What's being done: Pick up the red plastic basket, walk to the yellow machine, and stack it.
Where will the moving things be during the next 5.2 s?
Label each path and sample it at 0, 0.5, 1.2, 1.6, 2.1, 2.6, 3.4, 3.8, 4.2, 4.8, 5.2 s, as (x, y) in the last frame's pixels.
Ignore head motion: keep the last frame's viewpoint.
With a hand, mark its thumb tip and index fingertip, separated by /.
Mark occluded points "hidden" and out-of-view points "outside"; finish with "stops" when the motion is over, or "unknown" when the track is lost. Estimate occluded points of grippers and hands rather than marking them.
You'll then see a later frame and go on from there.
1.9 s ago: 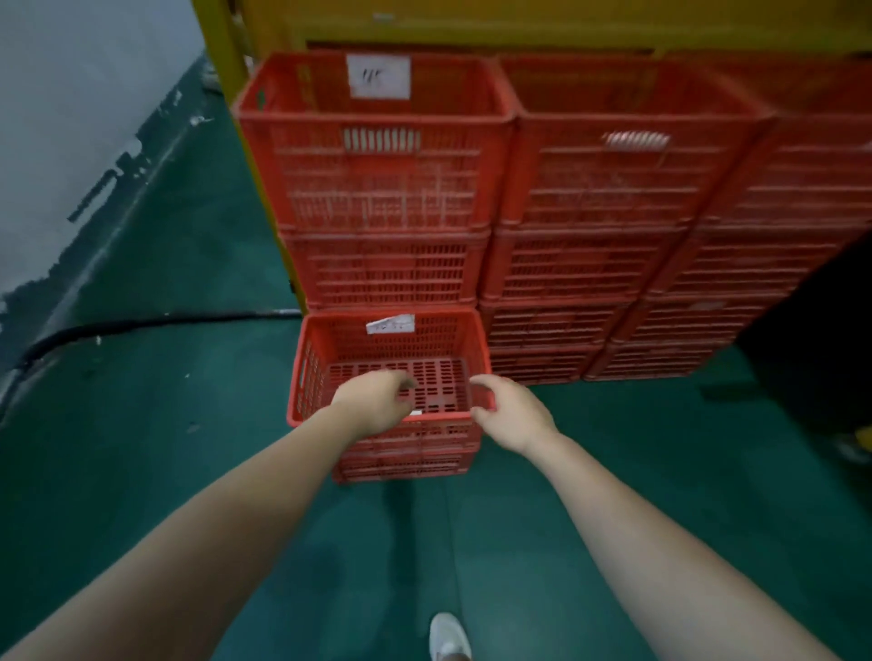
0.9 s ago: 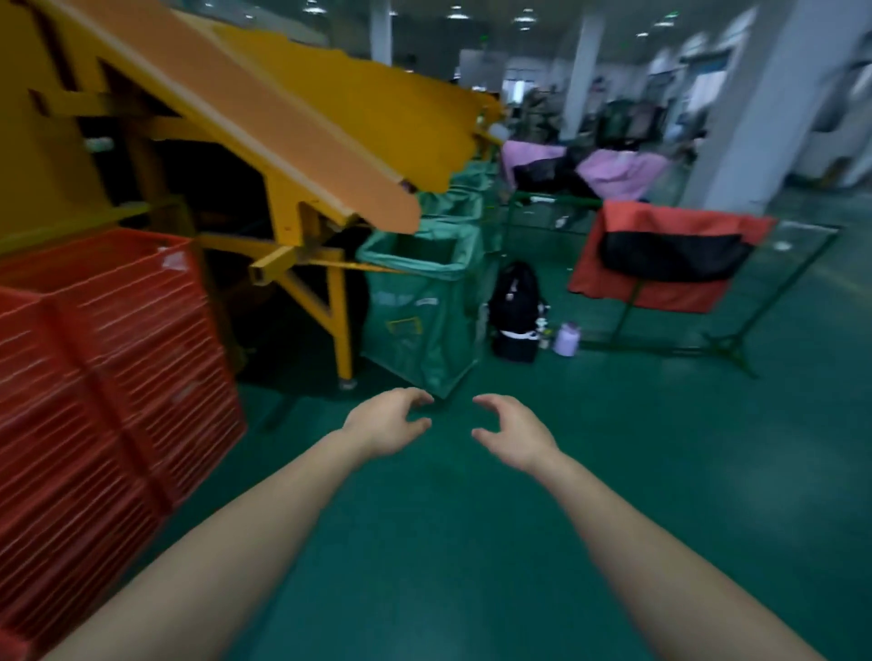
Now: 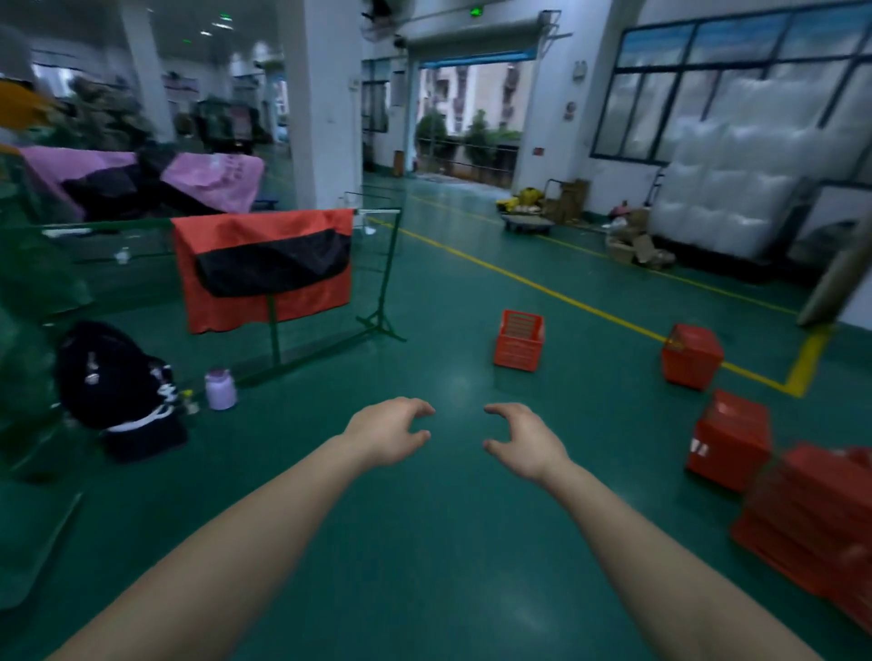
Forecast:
left hand: (428, 430)/(432, 405) (445, 323)/(452, 313) (467, 253)/(473, 247) (469, 241)/(474, 236) (475, 233)/(481, 230) (502, 231)/(508, 229) (514, 256)/(521, 261) (506, 286)/(513, 291) (498, 309)/(505, 315) (494, 319)/(498, 325) (496, 317)/(500, 323)
right hand: (485, 442)/(486, 407) (481, 338)/(492, 319) (484, 261)/(493, 250) (479, 251)/(488, 244) (484, 240)/(493, 239) (511, 234)/(517, 233) (520, 259)/(527, 264) (510, 288)/(516, 294) (498, 311)/(505, 318) (491, 323)/(495, 326) (494, 322)/(496, 324)

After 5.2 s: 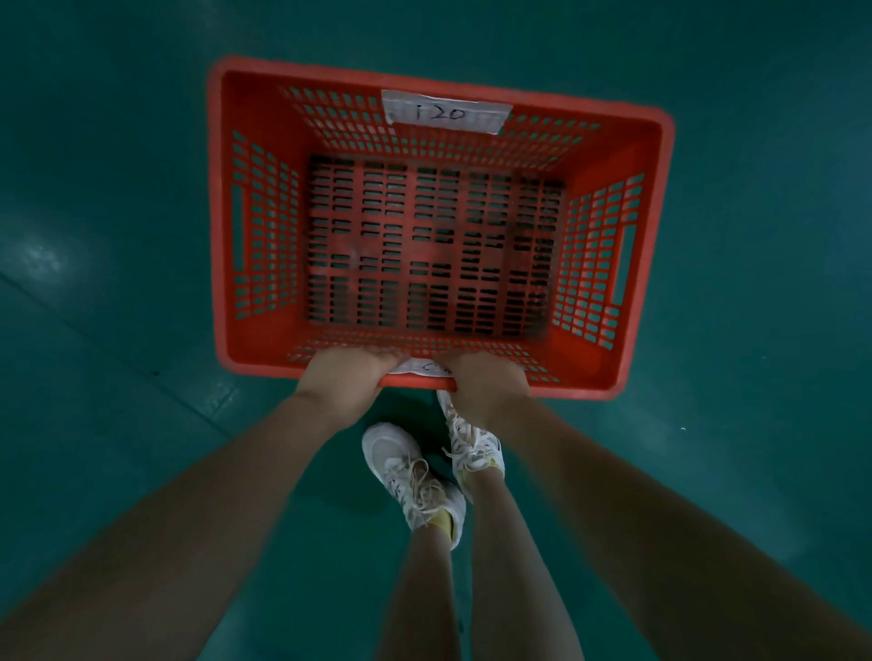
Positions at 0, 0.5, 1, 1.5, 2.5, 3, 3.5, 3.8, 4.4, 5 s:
red plastic basket labeled 120: (436, 238) (462, 309) outside hidden hidden hidden hidden hidden hidden hidden
left hand: (381, 368)/(409, 339) (409, 422)/(413, 410) unknown
right hand: (461, 385)/(436, 364) (522, 414)/(513, 398) unknown

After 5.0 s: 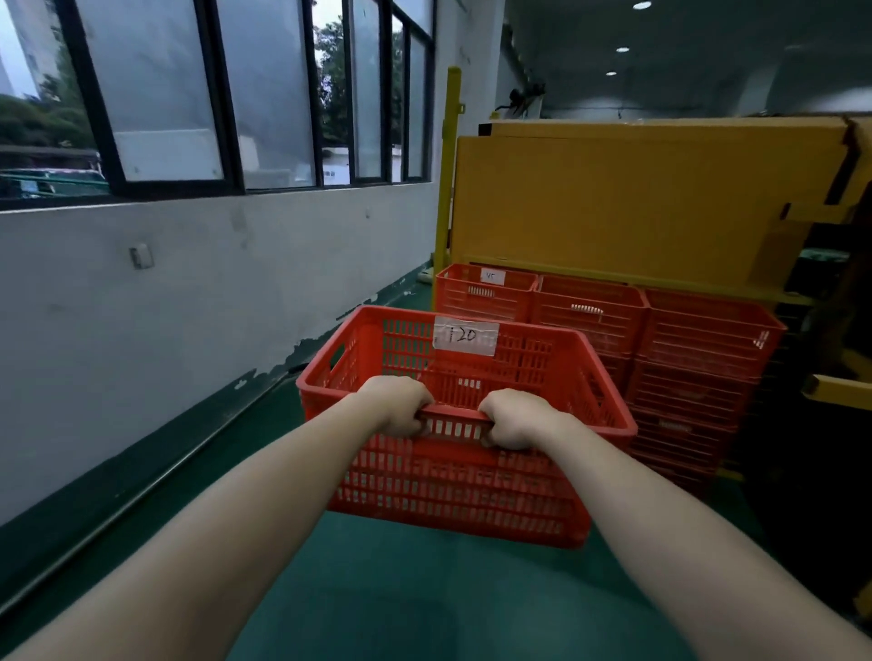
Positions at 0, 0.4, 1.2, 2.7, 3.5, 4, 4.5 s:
red plastic basket labeled 120: (462, 425) (456, 358) (451, 322) (459, 342) (441, 307) (441, 307) hidden
left hand: (428, 424)/(426, 421) (433, 361)/(434, 359) (438, 329)/(439, 329) (445, 363)/(445, 364) (411, 321)/(413, 320) (324, 308)/(318, 303) (217, 362)/(198, 362)
right hand: (484, 438)/(483, 433) (472, 373)/(472, 370) (459, 335)/(461, 336) (463, 368)/(464, 369) (427, 323)/(429, 318) (341, 302)/(337, 295) (234, 345)/(209, 340)

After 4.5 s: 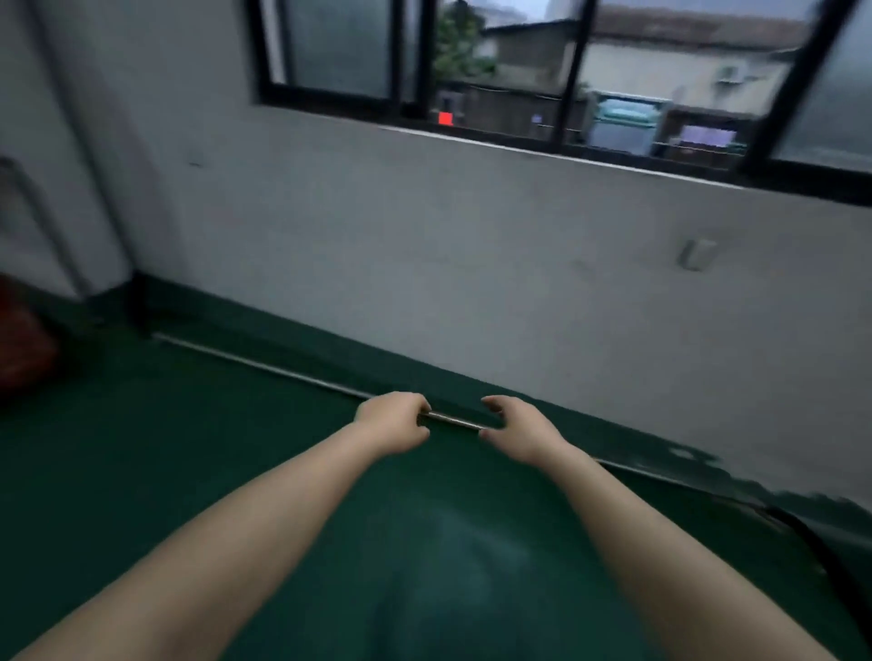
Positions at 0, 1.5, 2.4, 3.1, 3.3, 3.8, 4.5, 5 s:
left hand: (429, 426)/(432, 405) outside outside outside outside outside outside outside
right hand: (481, 432)/(484, 397) outside outside outside outside outside outside outside

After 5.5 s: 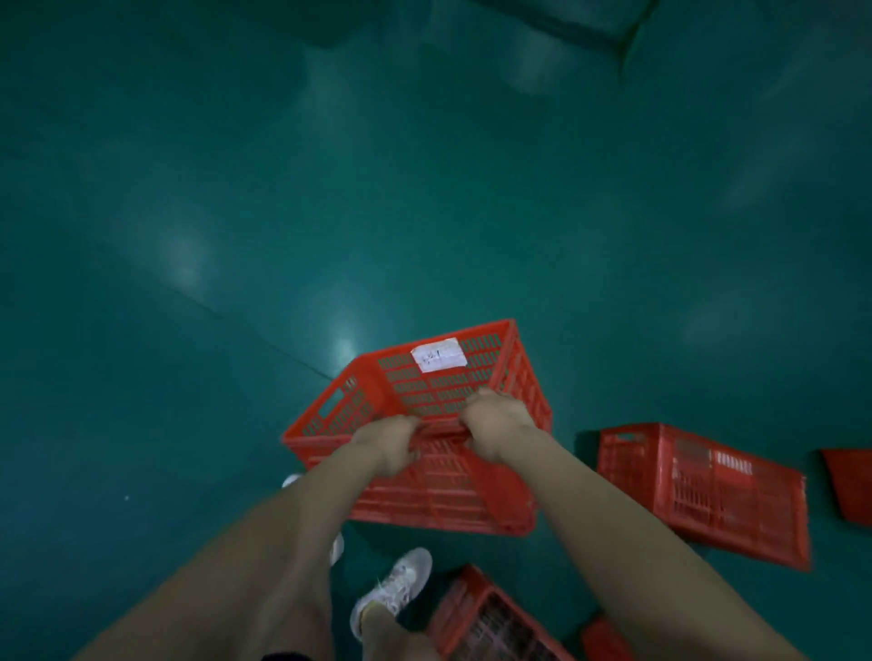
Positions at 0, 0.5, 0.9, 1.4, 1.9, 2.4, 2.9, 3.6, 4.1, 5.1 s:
red plastic basket labeled 641: (429, 429) (277, 353) (106, 314) outside outside outside outside outside outside outside
left hand: (419, 447)/(424, 418) (227, 319)/(239, 306) (11, 172)/(19, 154) outside outside outside outside outside outside outside
right hand: (469, 431)/(466, 415) (267, 298)/(285, 278) (60, 171)/(77, 162) outside outside outside outside outside outside outside

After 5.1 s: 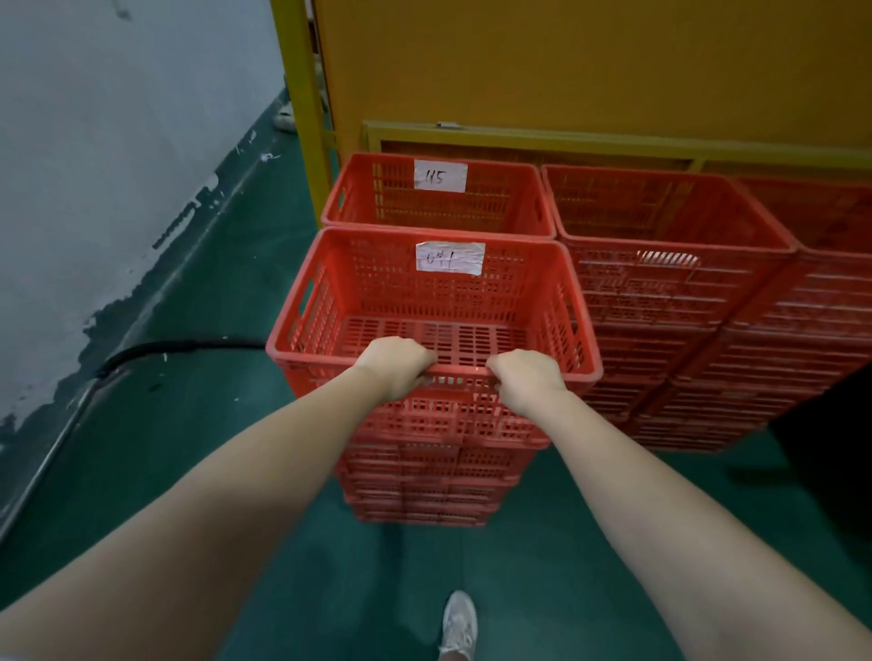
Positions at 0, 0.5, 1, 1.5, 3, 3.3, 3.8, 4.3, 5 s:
red plastic basket labeled 641: (436, 334) (434, 332) (436, 353) (436, 353) hidden hidden hidden hidden hidden
left hand: (430, 373)/(421, 364) (431, 375)/(427, 360) (415, 345)/(411, 312) (265, 309)/(250, 278) unknown
right hand: (508, 376)/(496, 376) (506, 376)/(494, 377) (457, 344)/(449, 324) (319, 311)/(311, 286) unknown

